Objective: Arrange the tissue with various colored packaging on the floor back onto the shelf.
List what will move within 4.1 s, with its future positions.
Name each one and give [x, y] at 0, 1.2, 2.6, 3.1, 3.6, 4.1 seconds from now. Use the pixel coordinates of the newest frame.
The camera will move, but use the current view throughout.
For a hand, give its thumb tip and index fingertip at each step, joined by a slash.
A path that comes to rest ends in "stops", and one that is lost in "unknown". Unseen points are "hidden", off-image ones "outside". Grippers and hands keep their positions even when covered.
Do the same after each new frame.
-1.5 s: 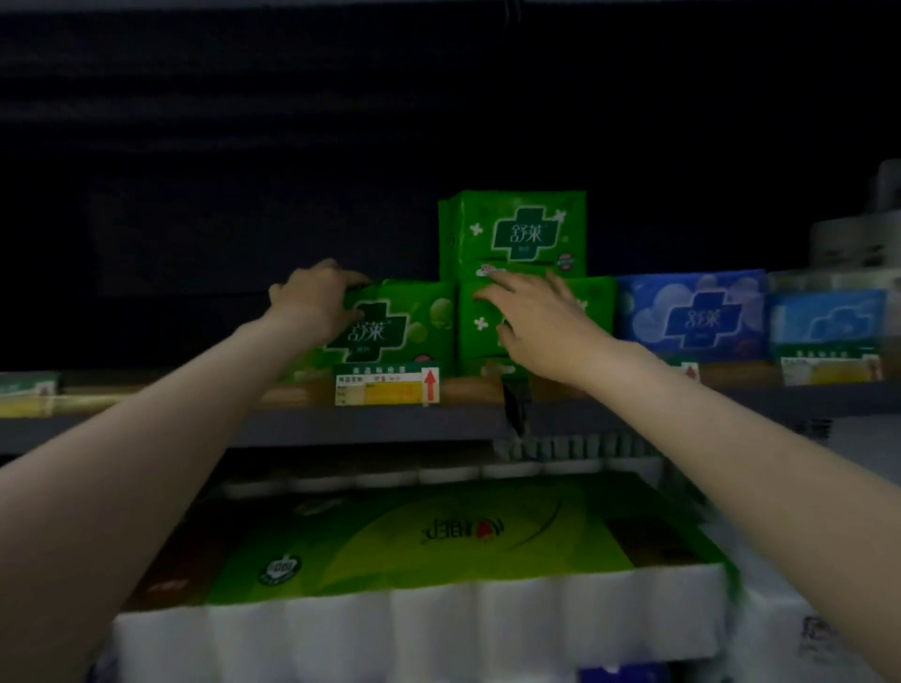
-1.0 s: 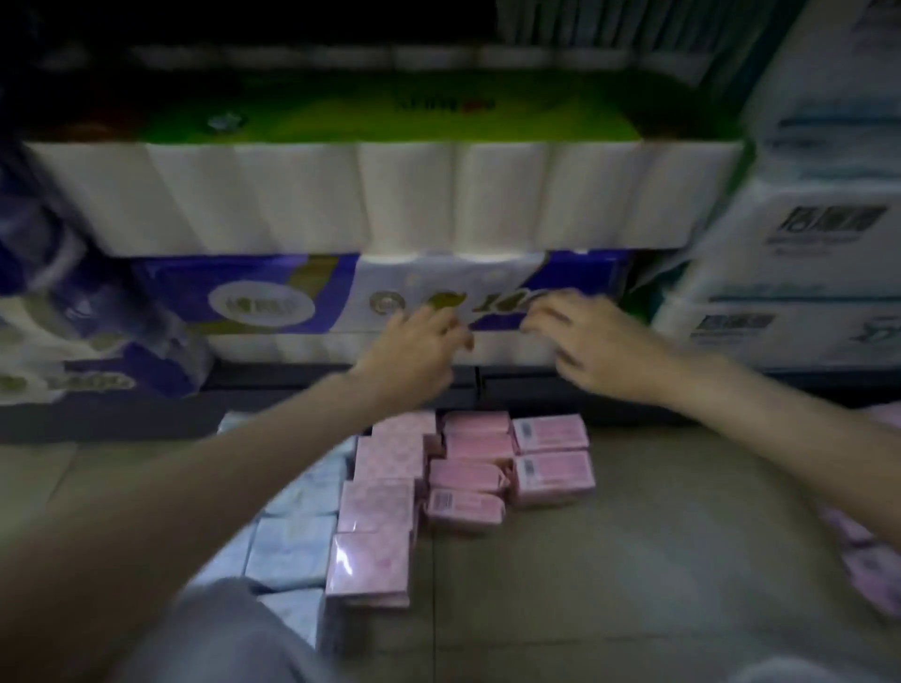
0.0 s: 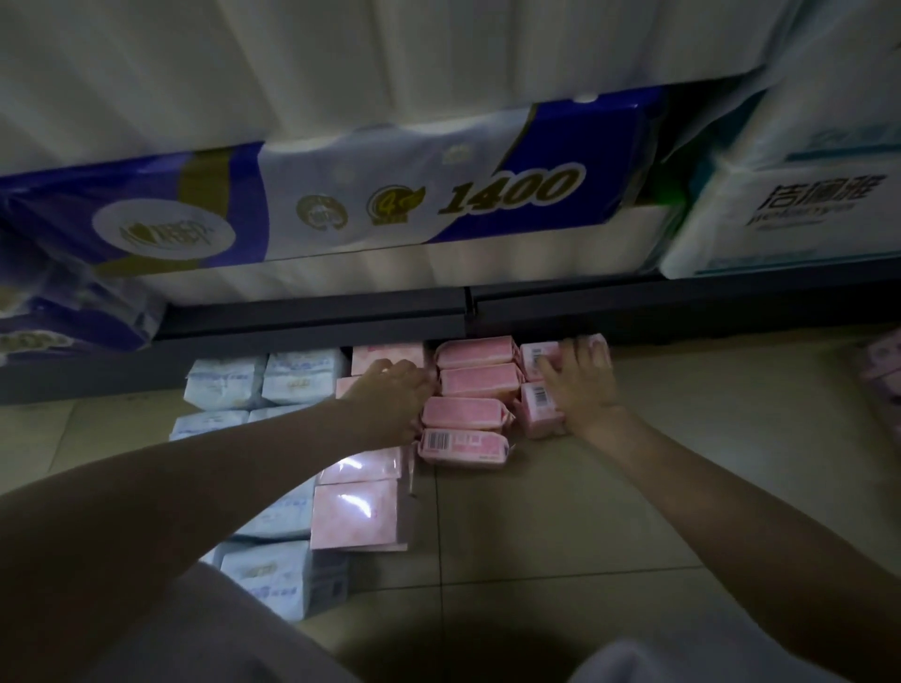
first pair of pink tissue boxes: [377, 366] [377, 366] [342, 423] [353, 432] [367, 417] [356, 418]
second pair of pink tissue boxes: [359, 496] [359, 496] [352, 564] [351, 579] [354, 558] [355, 564]
left hand: [424, 422]/[443, 376] [321, 596]/[348, 455] [344, 608]/[400, 493] [333, 622]/[406, 498] [338, 593]/[405, 487] [329, 600]/[403, 493]
right hand: [556, 411]/[543, 353] [396, 449]/[394, 361] [373, 469]/[347, 391] [370, 475]/[350, 415] [372, 398]/[356, 370] [389, 488]/[351, 397]

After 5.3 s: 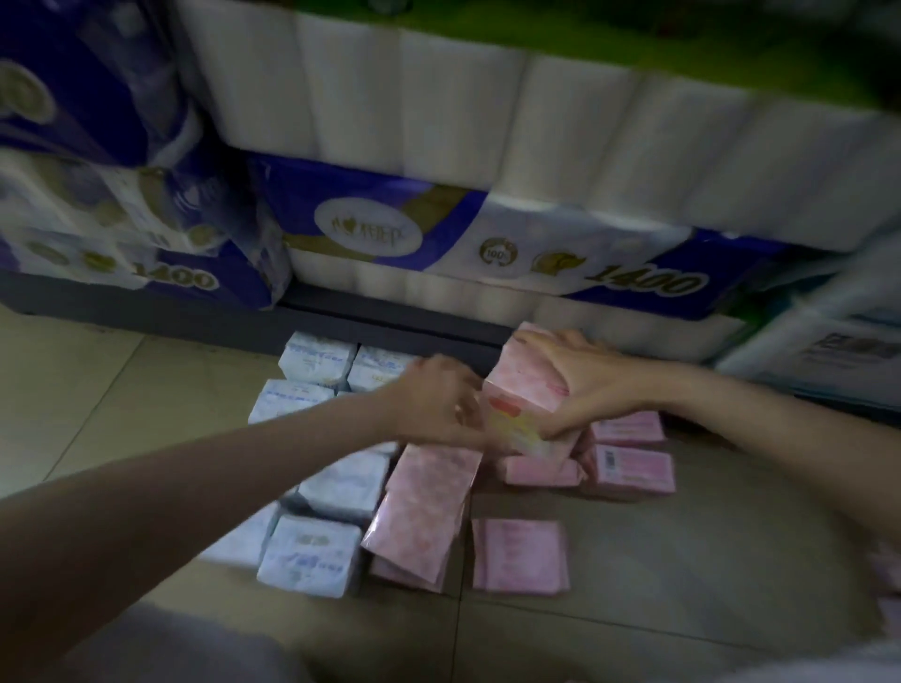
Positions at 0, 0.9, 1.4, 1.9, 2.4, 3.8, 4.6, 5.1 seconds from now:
first pair of pink tissue boxes: [528, 394] hidden outside outside hidden hidden hidden hidden
second pair of pink tissue boxes: [424, 507] [424, 507] [424, 507] [424, 507] [424, 507] hidden outside outside

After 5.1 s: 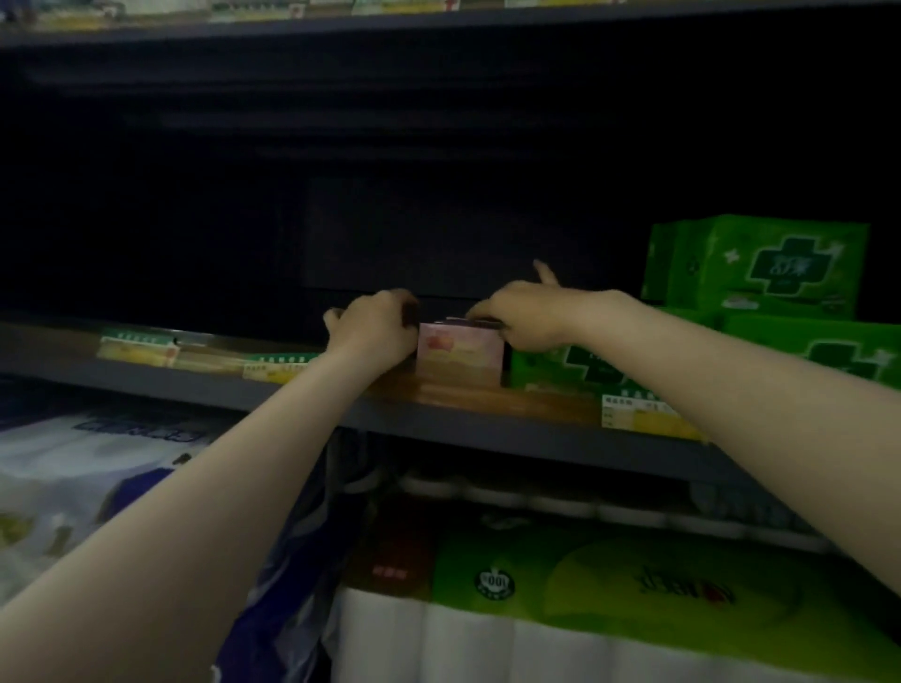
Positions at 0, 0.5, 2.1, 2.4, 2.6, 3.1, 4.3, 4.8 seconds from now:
pink tissue box with yellow label: outside outside outside outside [477, 432] [412, 293] [467, 327] hidden
pink tissue box: outside outside outside outside [581, 373] [466, 275] [467, 296] [466, 290]
left hand: [411, 316]/[416, 291] outside outside outside [449, 465]/[486, 356] [406, 264]/[381, 239] [428, 286]/[425, 240] [422, 304]/[427, 273]
right hand: [507, 322]/[465, 314] outside outside outside [590, 370]/[596, 323] [461, 255]/[467, 243] [478, 301]/[467, 266] [493, 291]/[460, 271]

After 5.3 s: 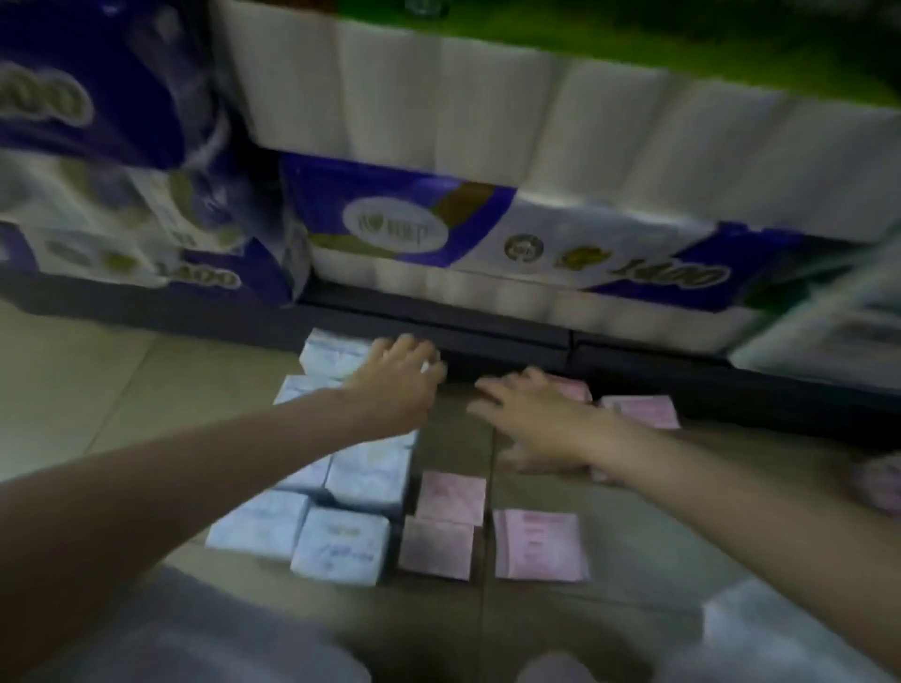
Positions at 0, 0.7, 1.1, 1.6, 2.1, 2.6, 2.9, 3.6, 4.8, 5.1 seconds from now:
third pair of pink tissue boxes: [443, 524] [441, 520] [486, 373] hidden outside outside outside stops
pair of soft pink tissue packs: [559, 440] [559, 440] [559, 440] hidden hidden hidden hidden [549, 435] [487, 456] [468, 462]
soft pink tissue pack: [569, 389] [569, 389] [569, 389] [569, 389] [569, 389] [569, 389] [569, 389] [569, 389] [537, 413] [541, 488]
left hand: [412, 407]/[421, 386] [389, 443]/[414, 420] [465, 401]/[460, 289] unknown
right hand: [492, 445]/[470, 397] [446, 575]/[432, 482] [484, 392]/[480, 292] unknown

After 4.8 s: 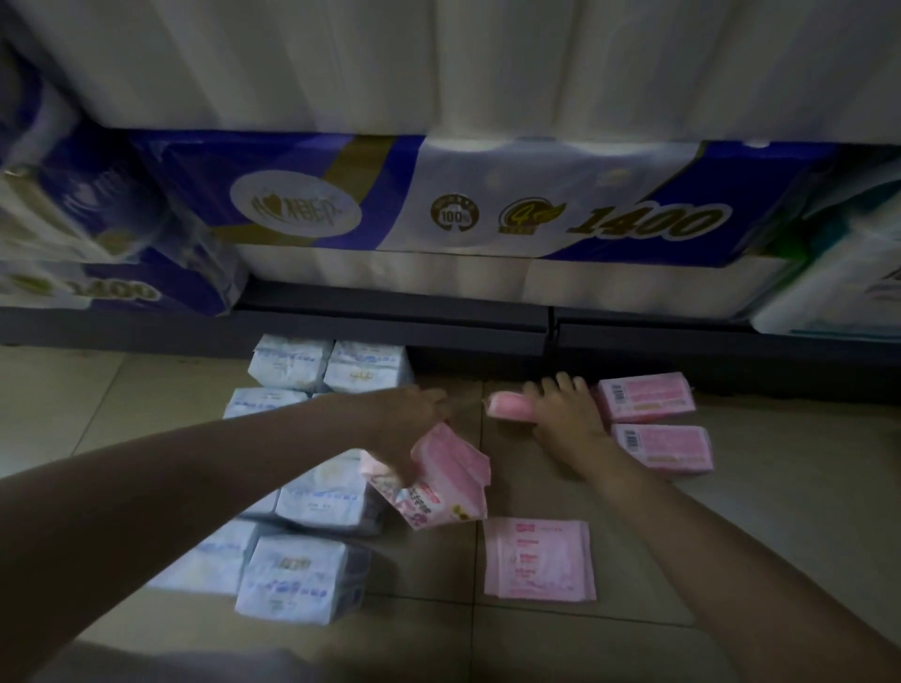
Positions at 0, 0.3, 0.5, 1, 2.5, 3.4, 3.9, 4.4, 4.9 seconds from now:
pair of soft pink tissue packs: [453, 463] [428, 473] [427, 456] [422, 415] hidden outside outside outside outside
soft pink tissue pack: [518, 407] [524, 494] [523, 519] [559, 455] hidden outside outside outside outside
right hand: [534, 420]/[529, 386] [550, 501]/[518, 450] [540, 594]/[522, 488] [563, 472]/[554, 431] unknown

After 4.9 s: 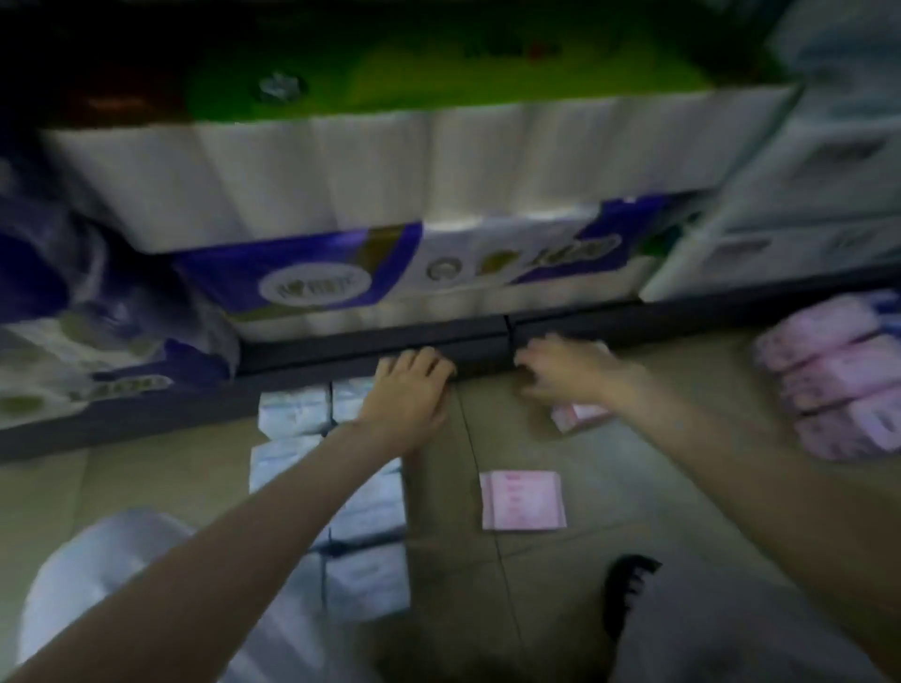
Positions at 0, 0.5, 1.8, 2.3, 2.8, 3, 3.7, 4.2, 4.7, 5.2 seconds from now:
soft pink tissue pack with barcode: [522, 500] [492, 477] hidden outside outside stops
pale blue Pure Cotton pack: hidden [358, 447] [358, 447] [358, 447] [358, 447] [358, 447] [372, 449] [383, 455] outside hidden
pale blue Pure Cotton pack: [352, 397] [352, 397] [352, 397] [352, 397] [352, 397] [352, 397] [357, 399] [403, 404] [328, 130] hidden
left hand: [444, 403]/[446, 374] [445, 446]/[441, 413] unknown
right hand: [521, 384]/[516, 362] [496, 490]/[492, 457] unknown

